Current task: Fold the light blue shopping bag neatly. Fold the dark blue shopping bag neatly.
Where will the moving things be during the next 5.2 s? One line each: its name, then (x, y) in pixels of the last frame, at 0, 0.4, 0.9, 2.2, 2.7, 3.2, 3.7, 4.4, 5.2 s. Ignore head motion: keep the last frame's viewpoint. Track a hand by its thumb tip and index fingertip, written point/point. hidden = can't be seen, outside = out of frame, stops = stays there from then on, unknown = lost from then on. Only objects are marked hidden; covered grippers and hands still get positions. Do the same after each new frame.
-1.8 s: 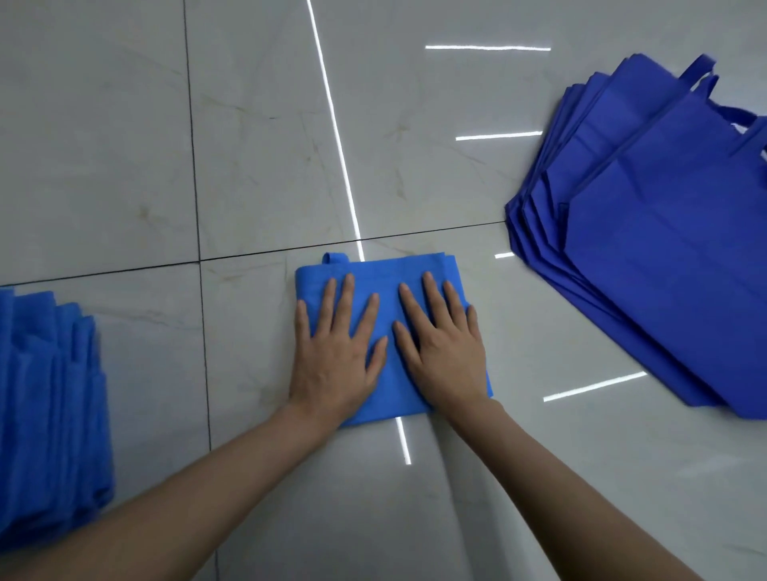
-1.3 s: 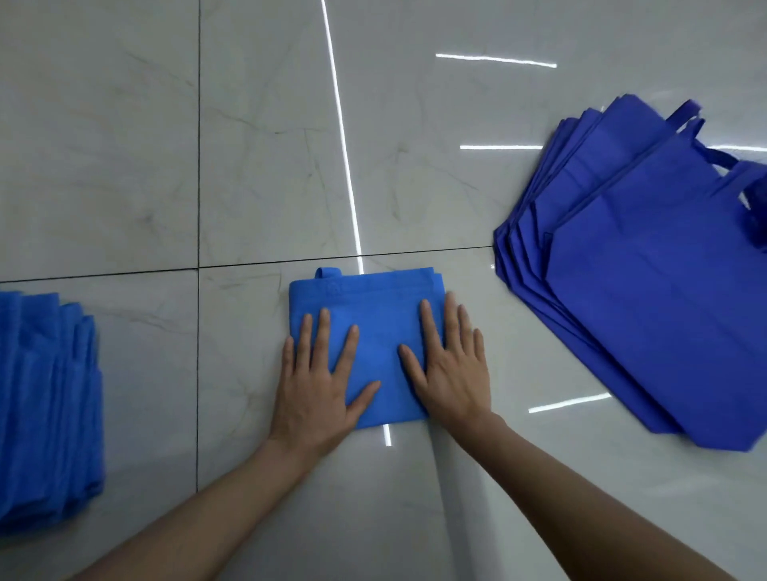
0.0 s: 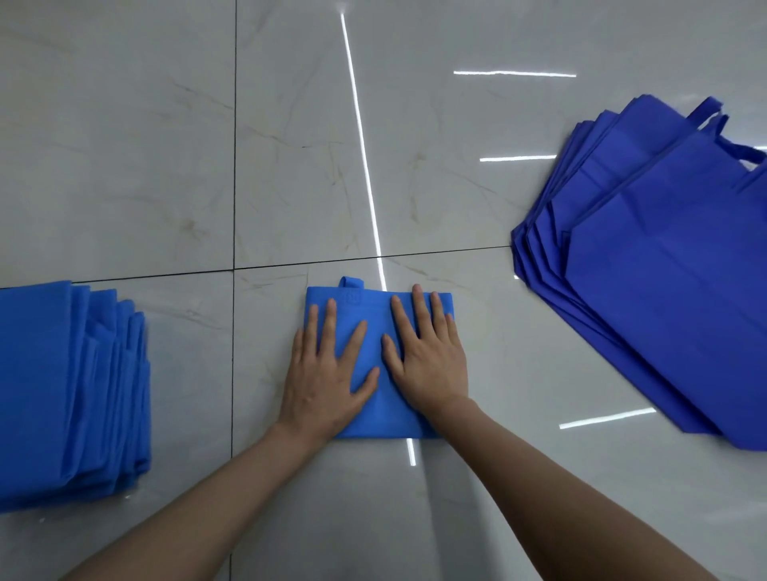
light blue shopping bag: (379, 363) (379, 361) (346, 325) (57, 393) (34, 338) stops
dark blue shopping bag: (695, 278) (695, 278) (695, 278) (695, 278) (695, 278) (695, 278) outside (660, 318) (479, 195)
stack of dark blue shopping bags: (652, 261) (652, 261) (652, 261) (652, 261) (652, 261) (652, 261) (719, 252) (579, 285) (434, 186)
left hand: (370, 367)/(356, 325) (368, 381)/(350, 338) (294, 356)/(303, 325) (29, 406)/(26, 371) (97, 321)/(123, 280) (426, 312)/(426, 294) (552, 262)/(507, 234) (405, 320)/(396, 317) (299, 254)/(285, 250)
right hand: (387, 338)/(399, 300) (394, 378)/(400, 340) (397, 331)/(426, 315) (43, 382)/(67, 322) (255, 335)/(248, 307) (541, 351)/(548, 317) (628, 377)/(631, 328) (541, 445)/(519, 388) (441, 286)/(417, 250)

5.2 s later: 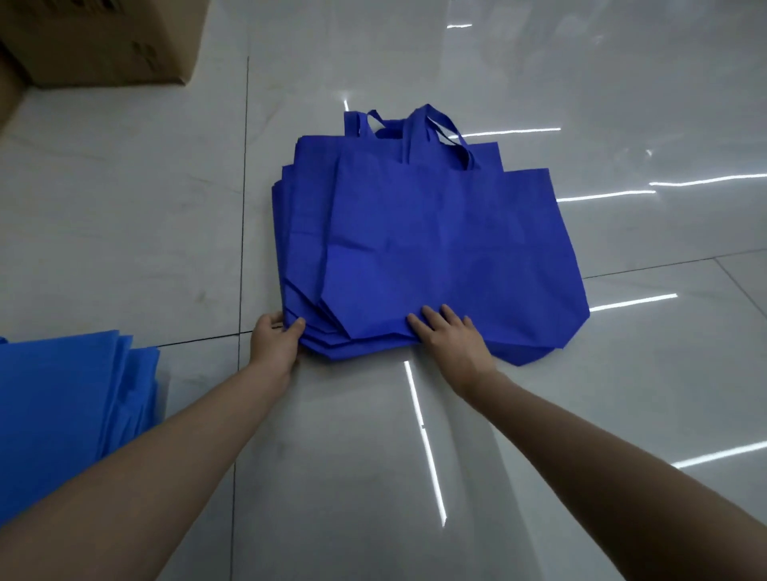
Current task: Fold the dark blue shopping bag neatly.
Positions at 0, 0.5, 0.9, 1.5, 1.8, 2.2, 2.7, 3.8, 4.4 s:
dark blue shopping bag: (449, 252) (417, 226) (464, 332) (442, 419) (437, 465) (433, 449) (441, 436) (435, 413) (453, 493)
stack of dark blue shopping bags: (413, 246) (387, 219) (386, 213) stops
left hand: (300, 315)/(287, 312) (309, 295)/(270, 269) (304, 375)/(317, 325) (280, 390)/(293, 385) (263, 360)/(268, 395) (300, 398)/(267, 390) (377, 404)/(375, 359) (381, 351)/(385, 321) (375, 404)/(374, 381)
right hand: (436, 336)/(411, 303) (401, 302)/(390, 288) (443, 398)/(430, 386) (605, 467)/(567, 422) (575, 396)/(570, 417) (558, 403)/(567, 431) (415, 424)/(420, 386) (458, 327)/(482, 304) (472, 372)/(448, 332)

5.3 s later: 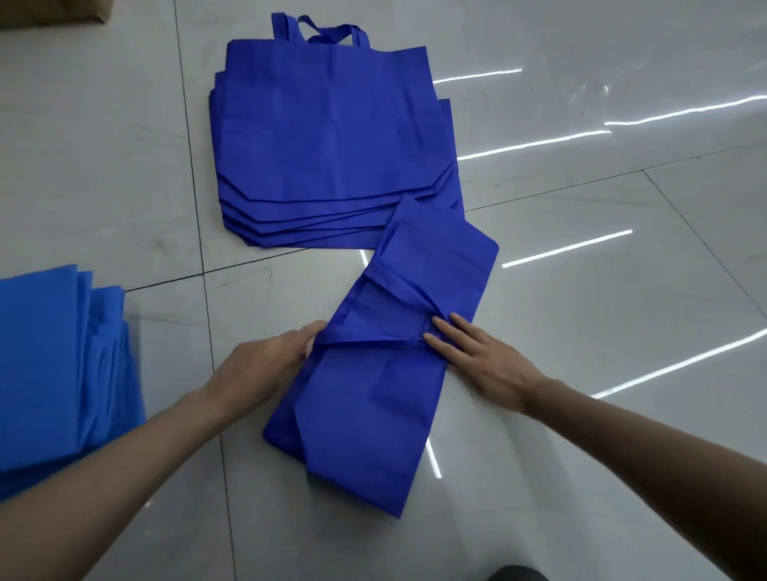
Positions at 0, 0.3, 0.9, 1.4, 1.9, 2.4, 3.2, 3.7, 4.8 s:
dark blue shopping bag: (386, 353) (392, 358) (405, 325) (418, 273) (409, 291) (392, 308) (386, 305) (387, 327) (379, 343)
left hand: (288, 360)/(322, 325) (327, 373)/(364, 338) (356, 362)/(375, 333) (363, 299)/(347, 311) (353, 307)/(338, 298) (383, 317)/(358, 298) (411, 354)/(373, 318) (384, 352)/(367, 331) (347, 326)/(337, 317)
right hand: (451, 359)/(429, 328) (452, 375)/(430, 339) (447, 384)/(427, 340) (461, 289)/(462, 322) (443, 303)/(440, 255) (409, 288)/(412, 268) (420, 314)/(405, 286) (420, 330)/(426, 310) (432, 327)/(446, 333)

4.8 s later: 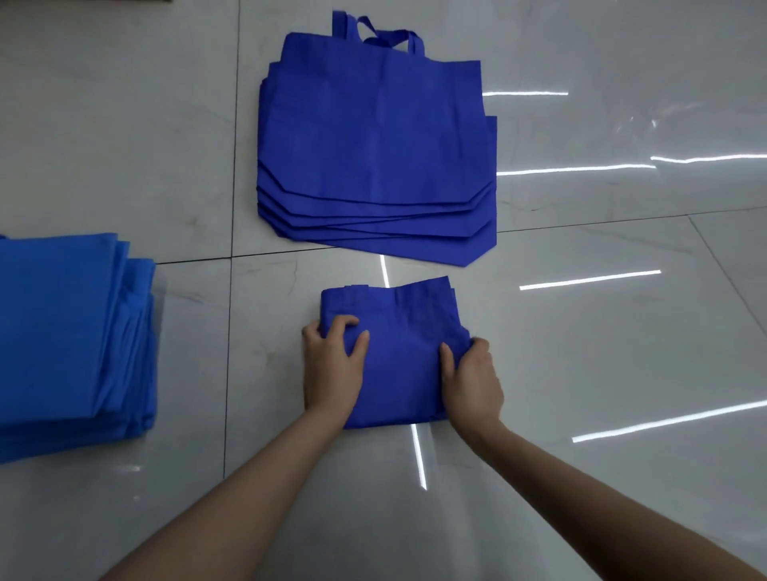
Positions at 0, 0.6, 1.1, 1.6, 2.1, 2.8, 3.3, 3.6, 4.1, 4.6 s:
dark blue shopping bag: (395, 353) (229, 282) (222, 337) (230, 337) (234, 332) (284, 320) stops
dark blue shopping bag: (375, 123) (375, 123) (375, 123) (373, 127) (409, 158) (492, 268) (506, 279) (493, 287) (503, 303) (501, 307)
left hand: (365, 331)/(356, 320) (203, 267)/(189, 233) (288, 310)/(249, 284) (338, 314)/(317, 294) (345, 299)/(320, 260) (371, 338)/(396, 308) (410, 307)/(404, 307) (402, 286)/(386, 299) (414, 346)/(389, 302) (481, 314)/(466, 292)
right hand: (449, 344)/(462, 352) (307, 262)/(320, 257) (320, 297)/(343, 279) (385, 220)/(385, 185) (449, 237)/(436, 228) (633, 370)/(586, 322) (626, 256)/(619, 269) (597, 270)/(605, 290) (610, 283)/(633, 285) (493, 304)/(481, 274)

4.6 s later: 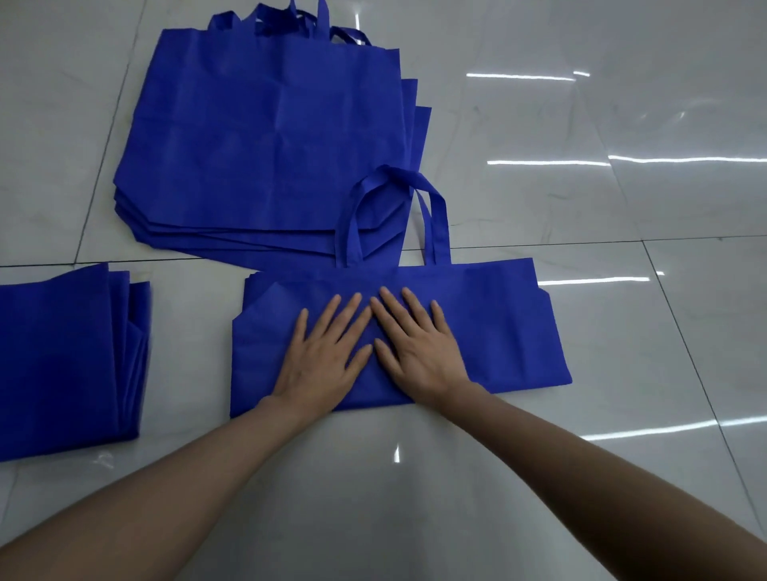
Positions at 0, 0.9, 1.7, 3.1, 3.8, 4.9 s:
dark blue shopping bag: (399, 338) (397, 347) (397, 390) (406, 415) (473, 319) (455, 318)
left hand: (365, 349)/(360, 318) (357, 326)/(343, 300) (328, 343)/(314, 314) (345, 381)/(372, 358) (395, 312)/(384, 306) (444, 339)/(419, 298)
right hand: (376, 339)/(374, 299) (435, 322)/(439, 284) (425, 265)/(411, 230) (439, 459)/(427, 393) (509, 351)/(497, 358) (450, 297)/(451, 261)

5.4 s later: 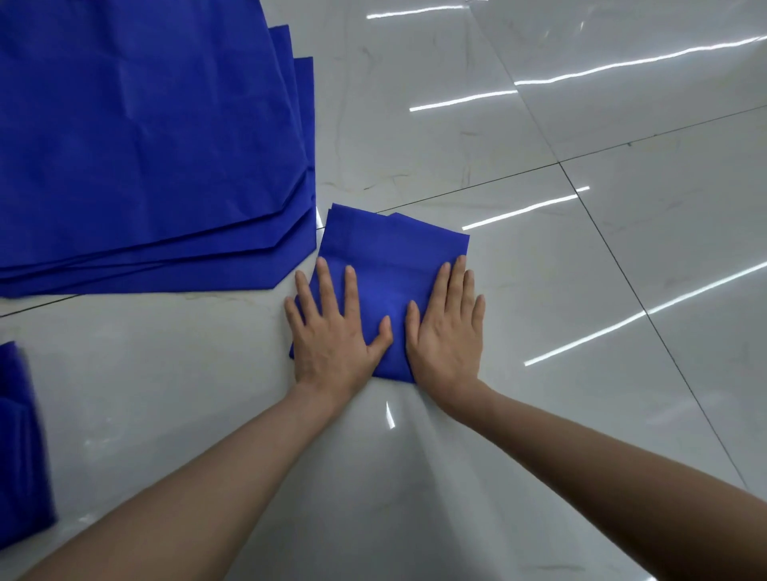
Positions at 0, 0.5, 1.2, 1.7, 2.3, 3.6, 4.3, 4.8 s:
dark blue shopping bag: (383, 296) (383, 301) (384, 299) (380, 299) (267, 400) outside outside outside
dark blue shopping bag: (132, 126) (132, 126) (132, 126) (132, 126) (132, 126) (132, 126) (153, 164) (262, 257)
left hand: (381, 314)/(340, 276) (347, 335)/(319, 298) (339, 324)/(316, 297) (339, 333)/(315, 302) (214, 387)/(195, 344) outside (13, 336)/outside (122, 329)/(137, 280)
right hand: (415, 304)/(448, 271) (422, 268)/(432, 235) (438, 317)/(442, 277) (387, 249)/(401, 214) (342, 327)/(361, 327) (39, 314)/(42, 258) (230, 267)/(206, 265) (296, 351)/(315, 342)

